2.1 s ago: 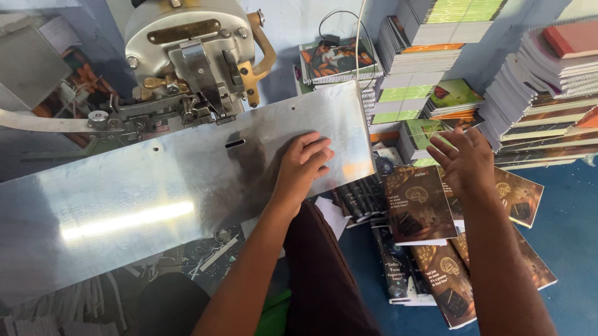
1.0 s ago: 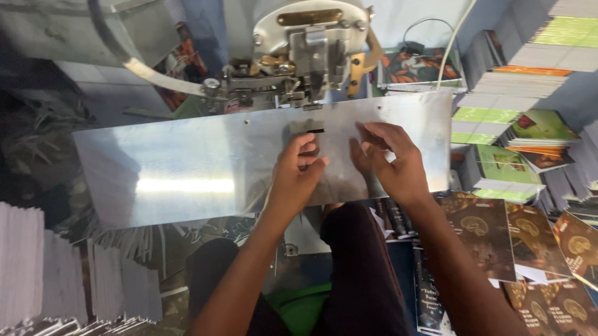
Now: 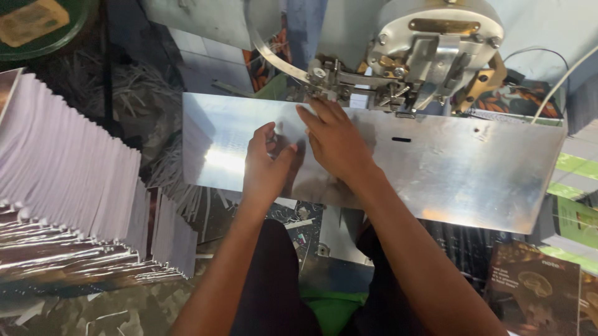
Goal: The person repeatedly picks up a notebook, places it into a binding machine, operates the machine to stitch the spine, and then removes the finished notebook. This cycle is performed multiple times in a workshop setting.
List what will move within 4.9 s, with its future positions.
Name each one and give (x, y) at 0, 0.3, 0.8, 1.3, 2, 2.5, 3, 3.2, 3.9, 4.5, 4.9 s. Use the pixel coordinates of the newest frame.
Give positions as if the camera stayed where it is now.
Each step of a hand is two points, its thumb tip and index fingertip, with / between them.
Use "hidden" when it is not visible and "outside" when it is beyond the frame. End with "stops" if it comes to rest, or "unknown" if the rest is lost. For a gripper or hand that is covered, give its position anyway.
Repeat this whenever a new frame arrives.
brown notebook with gold brain cover: hidden outside outside outside outside outside outside (24, 147) (221, 161) (257, 171) (254, 180)
left hand: (293, 148)/(272, 125) (286, 152)/(265, 124) (184, 161)/(160, 129) (69, 182)/(34, 151) (31, 183)/outside (30, 180)/(19, 157) (110, 189)/(104, 165) (145, 194)/(135, 171) (196, 125)/(174, 75) (217, 131)/(216, 107) (203, 138)/(198, 111)
right hand: (310, 132)/(300, 108) (288, 124)/(296, 93) (288, 125)/(296, 99) (288, 127)/(297, 103) (288, 127)/(297, 103) (287, 125)/(296, 99) (169, 139)/(152, 150) (152, 146)/(145, 152) (300, 171)/(293, 152) (326, 183)/(321, 162) (325, 190)/(319, 173)

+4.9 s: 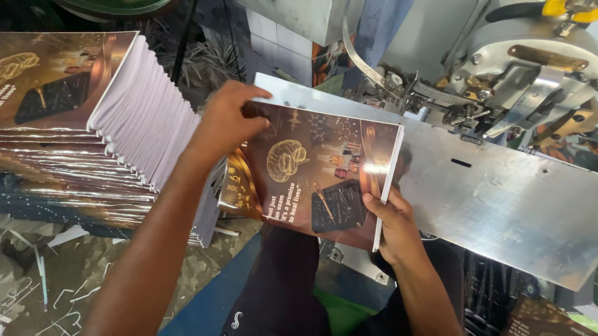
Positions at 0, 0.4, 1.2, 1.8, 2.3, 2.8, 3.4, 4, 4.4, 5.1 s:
brown notebook with gold brain cover: (310, 173) (294, 163) (258, 139) (246, 133) (264, 105) (283, 113) (290, 130) (301, 133) (323, 139) (355, 154)
left hand: (265, 122)/(267, 96) (221, 153)/(227, 153) (196, 174)/(194, 158) (179, 156)/(183, 143) (162, 79)/(188, 91) (224, 76)/(230, 72) (251, 86)/(248, 57) (266, 92)/(265, 71) (284, 99)/(281, 75) (314, 111)/(311, 87)
right hand: (368, 197)/(365, 180) (359, 186)/(354, 168) (327, 157)/(314, 149) (327, 207)/(318, 192) (331, 169)/(325, 159) (347, 122)/(340, 117) (352, 121)/(347, 123) (367, 125)/(373, 153) (390, 130)/(396, 150) (423, 144)/(432, 166)

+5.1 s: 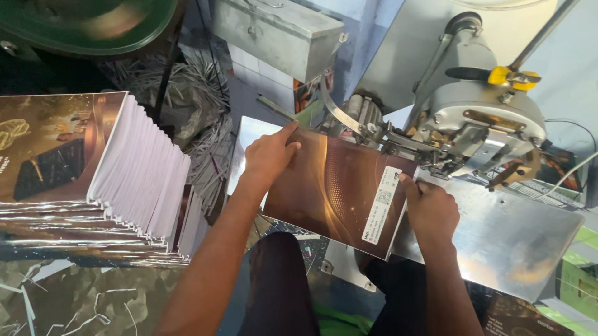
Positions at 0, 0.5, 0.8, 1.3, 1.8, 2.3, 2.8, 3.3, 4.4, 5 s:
brown notebook with gold brain cover: (338, 191) (358, 200) (371, 202) (373, 204) (374, 206) (375, 206) (377, 204) (378, 206) (398, 214) (416, 220)
left hand: (298, 146)/(294, 123) (317, 153)/(312, 127) (329, 157)/(325, 131) (332, 159)/(328, 134) (334, 163)/(327, 137) (334, 162)/(329, 138) (337, 162)/(331, 138) (338, 163)/(331, 137) (359, 172)/(348, 146) (377, 176)/(359, 161)
right hand: (402, 177)/(411, 195) (425, 185)/(435, 199) (438, 193)/(455, 205) (441, 193)/(453, 169) (442, 197)/(455, 173) (443, 196)/(455, 175) (446, 197)/(458, 177) (448, 198)/(458, 177) (450, 198)/(461, 176) (441, 197)/(458, 174)

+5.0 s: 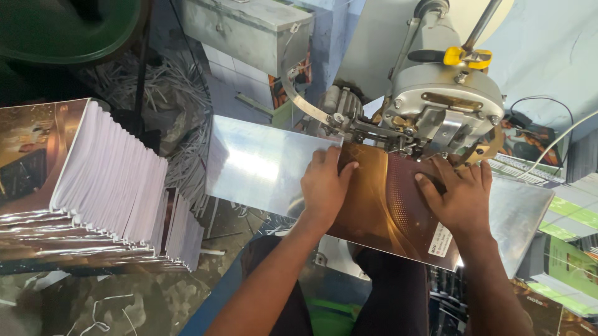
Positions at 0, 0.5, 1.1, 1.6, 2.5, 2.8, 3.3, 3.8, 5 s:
brown notebook with gold brain cover: (396, 205) (399, 206) (433, 216) (446, 218) (450, 223) (452, 223) (452, 224) (482, 231) outside
left hand: (355, 164)/(338, 151) (355, 167)/(344, 151) (374, 184)/(375, 160) (384, 188)/(386, 164) (390, 190)/(392, 167) (391, 191)/(394, 168) (392, 193)/(394, 168) (423, 218)/(418, 198) (560, 249)/(561, 252)
right hand: (419, 180)/(435, 157) (421, 181)/(437, 158) (423, 190)/(435, 162) (420, 190)/(433, 160) (427, 193)/(440, 163) (428, 195)/(441, 164) (450, 202)/(450, 182) (497, 216)/(498, 173) (593, 310)/(591, 265)

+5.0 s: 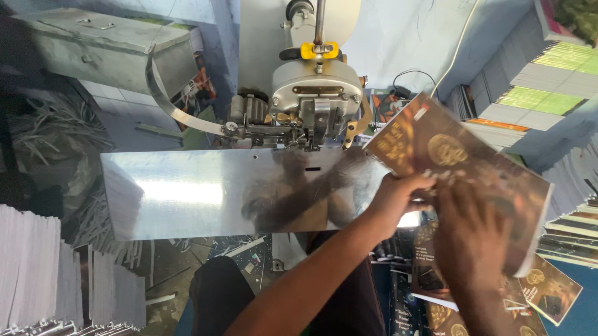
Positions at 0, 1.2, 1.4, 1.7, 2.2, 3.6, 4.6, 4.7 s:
brown notebook with gold brain cover: (460, 177) (423, 188) (423, 191) (427, 187) (469, 191) (474, 255) (442, 255) (442, 255)
left hand: (428, 180)/(432, 182) (378, 168)/(381, 169) (381, 168)/(383, 167) (397, 191)/(395, 180) (403, 187)/(390, 182) (400, 195)/(391, 179) (395, 194)/(382, 175) (387, 193)/(374, 172)
right hand: (457, 218)/(447, 185) (450, 235)/(465, 226) (438, 243)/(434, 226) (429, 239)/(434, 232) (468, 245)/(480, 238) (503, 284)/(496, 293) (529, 184)/(530, 176) (511, 178)/(516, 168)

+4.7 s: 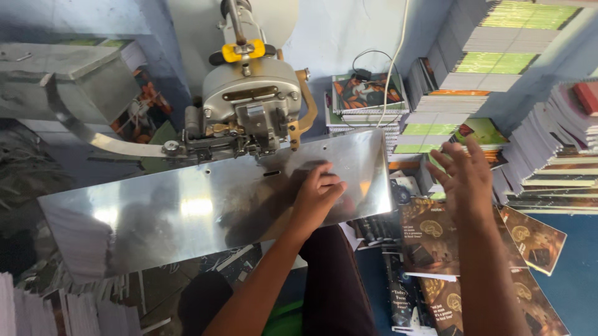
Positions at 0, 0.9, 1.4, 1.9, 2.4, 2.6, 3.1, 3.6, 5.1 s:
left hand: (344, 184)/(332, 165) (236, 199)/(217, 181) (180, 208)/(151, 191) (123, 245)/(81, 211) outside outside outside outside outside
right hand: (459, 149)/(467, 137) (283, 185)/(284, 159) (197, 207)/(182, 182) (148, 196)/(135, 162) (144, 196)/(137, 166) (145, 196)/(138, 166) (150, 198)/(142, 166) (149, 198)/(143, 166) (49, 248)/(38, 237)

